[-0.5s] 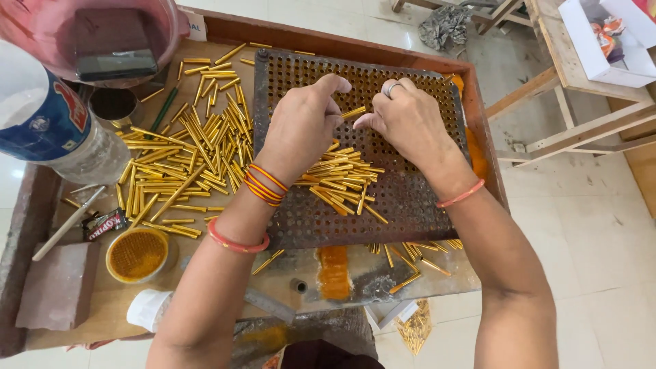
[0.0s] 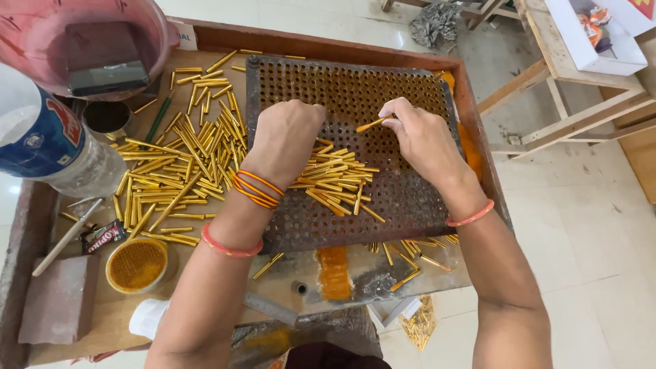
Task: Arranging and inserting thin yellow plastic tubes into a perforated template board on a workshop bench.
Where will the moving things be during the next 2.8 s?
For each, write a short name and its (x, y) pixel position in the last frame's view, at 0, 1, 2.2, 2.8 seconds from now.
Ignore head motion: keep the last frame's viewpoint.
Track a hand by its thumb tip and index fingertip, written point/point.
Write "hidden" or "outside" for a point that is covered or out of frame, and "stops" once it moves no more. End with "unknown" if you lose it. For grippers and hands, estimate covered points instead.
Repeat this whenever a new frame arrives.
thin gold tube: hidden (315, 103) (332, 112) (354, 115)
left hand: (304, 124)/(310, 123) (308, 101)/(308, 99) (321, 115)/(322, 89) (292, 135)/(295, 130)
right hand: (386, 121)/(388, 111) (347, 145)/(346, 135) (351, 113)/(366, 108) (370, 109)/(370, 100)

